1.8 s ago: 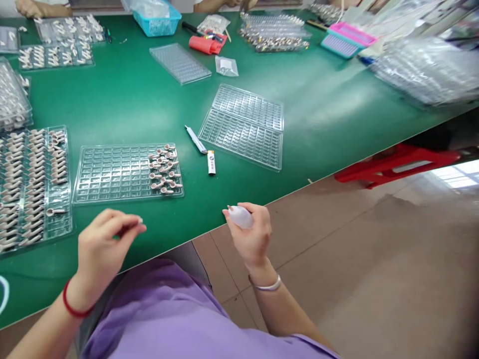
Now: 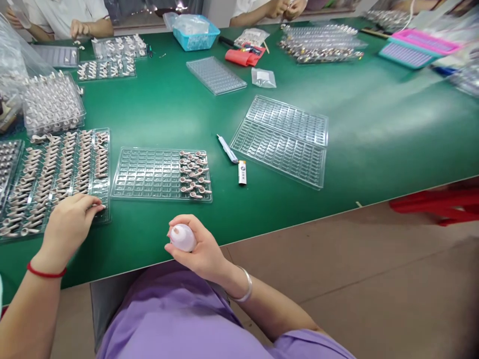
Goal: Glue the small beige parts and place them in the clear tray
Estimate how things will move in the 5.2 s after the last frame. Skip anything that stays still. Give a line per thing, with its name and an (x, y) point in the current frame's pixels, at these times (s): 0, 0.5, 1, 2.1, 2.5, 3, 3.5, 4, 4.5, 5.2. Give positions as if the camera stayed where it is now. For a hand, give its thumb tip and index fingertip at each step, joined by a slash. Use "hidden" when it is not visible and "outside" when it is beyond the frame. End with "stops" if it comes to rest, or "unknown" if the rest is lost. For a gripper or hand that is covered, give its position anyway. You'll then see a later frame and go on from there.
translucent glue bottle: (183, 237) (173, 234) (177, 256) (181, 242) (181, 258) (180, 258) (186, 250) (167, 284) stops
small beige part: (100, 207) (144, 239) (154, 260) (143, 249) (142, 247) (142, 247) (141, 252) (153, 274) stops
left hand: (99, 204)/(100, 207) (145, 241)/(145, 233) (160, 262)/(161, 260) (143, 256)/(145, 248) (140, 252)/(141, 245) (141, 252)/(142, 244) (139, 260)/(144, 248) (158, 282)/(161, 274) (162, 276)/(163, 271) (159, 272)/(162, 270)
right hand: (168, 250)/(172, 229) (153, 250)/(161, 230) (160, 268)/(163, 250) (175, 258)/(180, 230) (177, 269)/(174, 248) (176, 268)/(173, 249) (181, 266)/(181, 239) (172, 274)/(165, 271) stops

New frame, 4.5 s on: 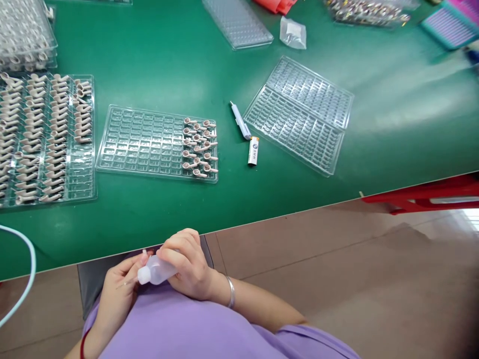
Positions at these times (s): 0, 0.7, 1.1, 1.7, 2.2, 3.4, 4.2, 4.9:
translucent glue bottle: (158, 269) (157, 269) (159, 266) (178, 267) (231, 209) (230, 194) (172, 230) (165, 249)
small beige part: (144, 255) (145, 254) (146, 253) (149, 260) (158, 249) (175, 174) stops
small beige part: (82, 140) (82, 140) (82, 140) (82, 140) (82, 140) (75, 131) (128, 235) (138, 259)
left hand: (152, 262)/(153, 254) (149, 256)/(152, 252) (154, 257)/(153, 251) (153, 265)/(155, 257) (157, 252)/(161, 246) (89, 126)/(82, 130) (125, 243)/(133, 232) (128, 265)/(143, 255)
right hand: (166, 258)/(157, 258) (164, 257)/(157, 256) (167, 252)/(158, 253) (168, 262)/(174, 250) (208, 212)/(224, 196) (214, 194)/(227, 181) (156, 246)/(159, 223) (141, 269)/(148, 246)

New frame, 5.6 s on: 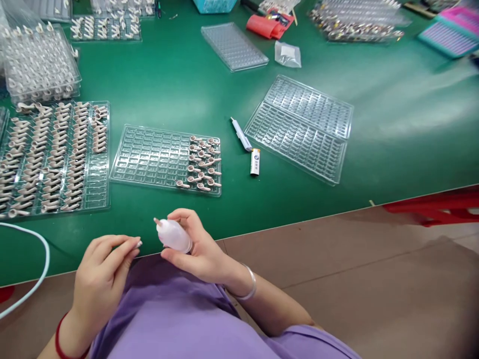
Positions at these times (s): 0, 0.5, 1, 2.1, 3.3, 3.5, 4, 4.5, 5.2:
translucent glue bottle: (174, 235) (174, 250) (173, 250) (163, 278) (183, 266) (213, 232) (222, 221) (224, 223) (207, 227)
small beige part: (138, 244) (132, 235) (133, 236) (149, 264) (152, 266) (158, 269) (182, 168) (185, 171) (185, 171)
small beige part: (99, 150) (99, 150) (99, 150) (99, 150) (99, 150) (99, 150) (99, 150) (118, 175) (151, 219)
left hand: (133, 252)/(141, 241) (131, 241)/(134, 231) (131, 241)/(134, 232) (152, 268)/(157, 264) (158, 272)/(159, 270) (160, 275)/(162, 273) (174, 171)/(179, 172) (146, 152)/(144, 152) (151, 222)/(149, 215)
right hand: (162, 258)/(167, 224) (168, 261)/(166, 240) (169, 261)/(165, 240) (169, 268)/(160, 266) (171, 267)/(176, 250) (192, 246)/(204, 224) (203, 232)/(211, 211) (203, 233)/(212, 214) (188, 234)/(195, 216)

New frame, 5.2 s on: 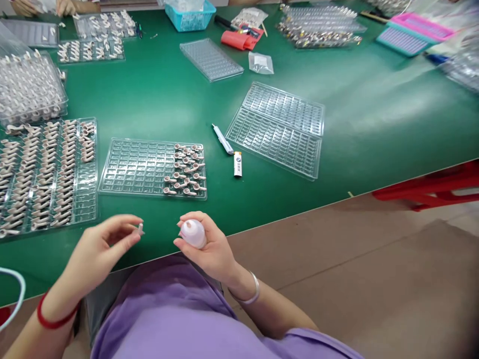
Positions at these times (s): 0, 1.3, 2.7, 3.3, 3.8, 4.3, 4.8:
translucent glue bottle: (193, 233) (177, 258) (175, 258) (179, 249) (164, 286) (160, 284) (156, 286)
small beige part: (140, 229) (157, 272) (134, 248) (133, 250) (147, 273) stops
left hand: (139, 233)/(139, 226) (151, 275)/(165, 272) (133, 252)/(137, 245) (133, 256)/(136, 247) (150, 276)/(156, 271) (150, 273)/(155, 271) (152, 273)/(155, 274)
right hand: (176, 241)/(182, 223) (159, 282)/(167, 250) (169, 269)/(165, 247) (171, 266)/(173, 236) (162, 275)/(158, 269) (162, 272)/(156, 268) (159, 273)/(152, 269)

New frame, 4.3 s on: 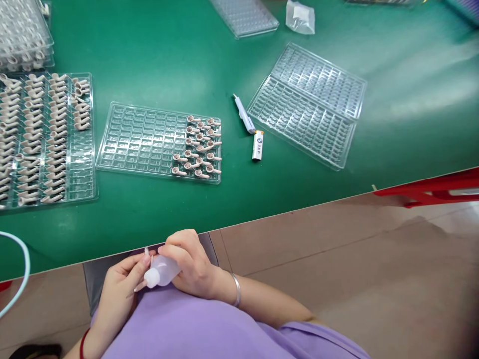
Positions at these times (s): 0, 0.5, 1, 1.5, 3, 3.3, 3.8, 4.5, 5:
translucent glue bottle: (162, 270) (158, 272) (157, 270) (184, 258) (222, 208) (220, 208) (194, 229) (198, 239) (197, 239)
small beige part: (147, 254) (146, 254) (147, 253) (149, 263) (179, 142) stops
small beige part: (82, 127) (82, 127) (82, 127) (82, 127) hidden (71, 118) (168, 238) (166, 255) (164, 255)
left hand: (151, 257)/(155, 254) (152, 257)/(155, 258) (153, 257)/(155, 257) (155, 270)/(158, 265) (105, 113)/(97, 113) (81, 120)/(70, 128) (163, 240)/(169, 236) (164, 259)/(175, 263) (163, 256)/(173, 258)
right hand: (164, 258)/(158, 254) (161, 258)/(154, 255) (161, 258)/(153, 252) (167, 261)/(172, 242) (195, 214)/(212, 198) (194, 215)/(210, 198) (170, 242)/(178, 219) (172, 266)/(179, 234) (172, 267)/(179, 230)

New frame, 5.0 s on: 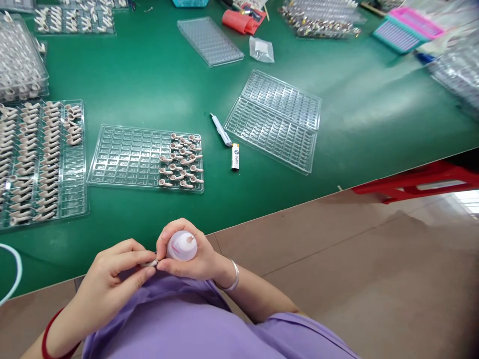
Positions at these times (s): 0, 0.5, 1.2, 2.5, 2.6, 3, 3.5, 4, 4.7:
translucent glue bottle: (183, 246) (171, 242) (167, 247) (148, 283) (148, 282) (148, 284) (147, 282) (197, 225) (211, 215)
small beige part: (152, 263) (124, 238) (125, 237) hidden hidden (138, 266) (138, 265) (142, 268) (167, 139)
left hand: (152, 265)/(163, 266) (124, 243)/(127, 236) (126, 243)/(127, 235) unknown
right hand: (160, 274)/(166, 239) (163, 257)/(166, 233) (162, 258)/(160, 235) (155, 271)/(148, 271) (155, 270)/(147, 270) (155, 270)/(146, 267) (156, 269)/(145, 267) (181, 237)/(192, 216) (193, 224)/(208, 205)

